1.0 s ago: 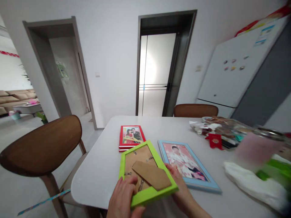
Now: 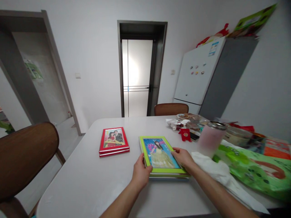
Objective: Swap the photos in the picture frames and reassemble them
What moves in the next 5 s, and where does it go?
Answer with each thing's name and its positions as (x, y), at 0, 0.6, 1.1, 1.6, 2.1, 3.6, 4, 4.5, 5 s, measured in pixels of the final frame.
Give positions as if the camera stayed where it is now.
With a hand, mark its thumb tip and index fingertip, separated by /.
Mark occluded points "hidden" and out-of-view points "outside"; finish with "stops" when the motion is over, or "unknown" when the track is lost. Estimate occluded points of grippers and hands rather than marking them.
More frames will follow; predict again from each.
larger red picture frame: (114, 139) (114, 140) (117, 159) (105, 185) (111, 190) (111, 189) (113, 189) (114, 190) (115, 189)
larger brown backing board: hidden hidden hidden (74, 179) (94, 189) (95, 185) (98, 187) (98, 192) (97, 191)
photo of couple in red dress and dark suit: (114, 138) (114, 139) (117, 159) hidden hidden hidden hidden hidden hidden
left hand: (151, 165)/(148, 151) (115, 152)/(114, 146) (110, 186)/(112, 170) (95, 187)/(101, 170) (91, 195)/(91, 179) (91, 198)/(95, 182) (92, 198)/(95, 182) (92, 198)/(96, 182) (98, 195)/(98, 181)
right hand: (172, 152)/(169, 148) (131, 157)/(131, 148) (127, 159)/(131, 148) (99, 202)/(97, 183) (125, 178)/(121, 173) (102, 191)/(99, 190) (100, 176)/(101, 178) (108, 170)/(105, 168) (121, 192)/(119, 180)

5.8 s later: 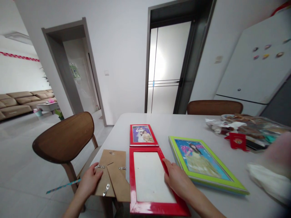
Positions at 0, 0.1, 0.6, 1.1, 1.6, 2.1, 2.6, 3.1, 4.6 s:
larger brown backing board: (111, 174) (113, 176) (106, 171) stops
photo of couple in red dress and dark suit: (152, 176) (152, 176) (151, 168) (126, 172) (130, 173) (129, 166) (151, 173) (154, 174) (151, 176)
left hand: (103, 170)/(102, 164) (105, 169)/(101, 160) (166, 195)/(168, 174) (110, 181)/(106, 170) (111, 186)/(111, 174) (133, 189)/(137, 166) (133, 168)/(129, 158) (143, 194)/(144, 176) (132, 213)/(131, 178)
right hand: (168, 172)/(163, 160) (168, 171)/(164, 157) (165, 165)/(166, 150) (168, 171)/(163, 159) (165, 171)/(162, 161) (136, 162)/(140, 147) (160, 164)/(156, 153) (161, 164)/(155, 153) (155, 168)/(152, 164)

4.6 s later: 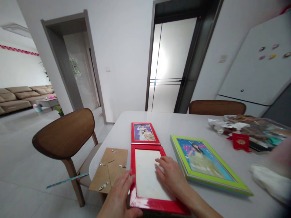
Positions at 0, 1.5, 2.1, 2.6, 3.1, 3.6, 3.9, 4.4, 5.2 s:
larger red picture frame: (153, 176) (150, 169) (151, 171) (152, 173) (151, 173) (152, 173) (152, 175) stops
larger brown backing board: (111, 171) (149, 168) (151, 170) (152, 172) (151, 171) (152, 170) (152, 173) stops
left hand: (133, 211)/(133, 176) (145, 190)/(145, 174) (151, 210)/(145, 183) (150, 213)/(146, 180) (150, 214)/(146, 187) (151, 216)/(146, 187) (149, 216)/(145, 196) (150, 216)/(145, 195) outside/(147, 184)
right hand: (157, 166)/(154, 162) (166, 193)/(159, 178) (164, 167)/(160, 168) (165, 172)/(160, 172) (159, 188)/(152, 184) (154, 189)/(146, 189) (140, 165)/(138, 169) (139, 163)/(139, 167) (146, 150)/(146, 152)

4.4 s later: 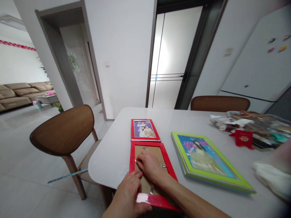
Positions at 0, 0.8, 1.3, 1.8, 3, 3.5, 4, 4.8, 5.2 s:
larger red picture frame: (152, 173) (152, 174) (153, 170) (177, 154) (206, 154) stops
smaller red picture frame: (145, 130) (145, 130) (145, 130) (145, 130) (146, 136) (148, 162) (142, 159) (144, 163) (146, 165)
larger brown backing board: (152, 171) (151, 172) (153, 168) (158, 145) hidden hidden hidden hidden hidden
photo of couple in red dress and dark suit: hidden hidden hidden (180, 150) (206, 153) stops
smaller brown backing board: hidden hidden hidden hidden hidden hidden (143, 159) (144, 161) (146, 164)
purple wedding photo with cream back: (145, 129) (145, 129) (145, 129) (145, 129) (146, 135) (148, 160) hidden hidden hidden
left hand: (149, 212)/(145, 192) (151, 216)/(147, 181) (147, 202)/(148, 186) (179, 174)/(158, 153) (152, 161)/(149, 149) (148, 190)/(149, 182) (130, 182)/(121, 165) (140, 194)/(142, 176) (142, 194)/(141, 186)
right hand: (139, 160)/(138, 164) (145, 146)/(146, 149) (161, 142)/(158, 142) unknown

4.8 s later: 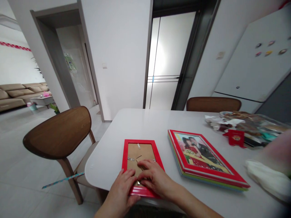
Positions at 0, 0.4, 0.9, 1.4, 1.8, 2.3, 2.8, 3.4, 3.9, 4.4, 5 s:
smaller red picture frame: (142, 165) (144, 166) (144, 166) (144, 167) (144, 167) (147, 170) (146, 167) (147, 167) (146, 166) (147, 168) (147, 169)
smaller brown backing board: (141, 162) (144, 165) (143, 165) (141, 165) (140, 166) (143, 165) (106, 167) (98, 170) stops
purple wedding photo with cream back: hidden hidden hidden hidden hidden hidden (144, 166) (146, 164) (129, 153) (123, 164) (125, 164)
left hand: (138, 197)/(140, 178) (140, 196)/(139, 188) (139, 197)/(139, 190) (139, 197)/(139, 189) (139, 198)/(138, 188) (135, 177)/(131, 160) (98, 166)/(97, 156) (146, 186)/(142, 162) (126, 172)/(123, 155) (108, 179)/(106, 166) (123, 188)/(127, 166)
right hand: (143, 182)/(136, 180) (156, 160)/(152, 161) (135, 159)/(135, 160) (137, 149)/(136, 148) (142, 162)/(140, 156) (150, 169)/(146, 159) (159, 165)/(157, 155) (160, 160)/(162, 146) (160, 163)/(159, 149) (163, 166)/(159, 156) (136, 165)/(135, 150)

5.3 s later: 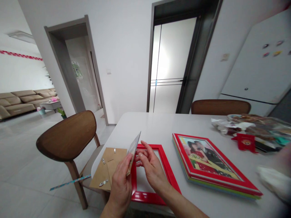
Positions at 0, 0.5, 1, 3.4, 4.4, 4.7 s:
smaller brown backing board: (110, 168) (110, 168) (110, 168) (160, 167) (152, 166) (152, 167)
purple wedding photo with cream back: (134, 150) (156, 168) (151, 168) hidden hidden hidden
left hand: (129, 171)/(133, 156) (137, 174)/(131, 160) (140, 189)/(141, 175) unknown
right hand: (140, 154)/(141, 142) (165, 162)/(159, 152) (159, 159)/(155, 156) (171, 174)/(166, 168) (156, 195)/(152, 197) (149, 171)/(143, 168)

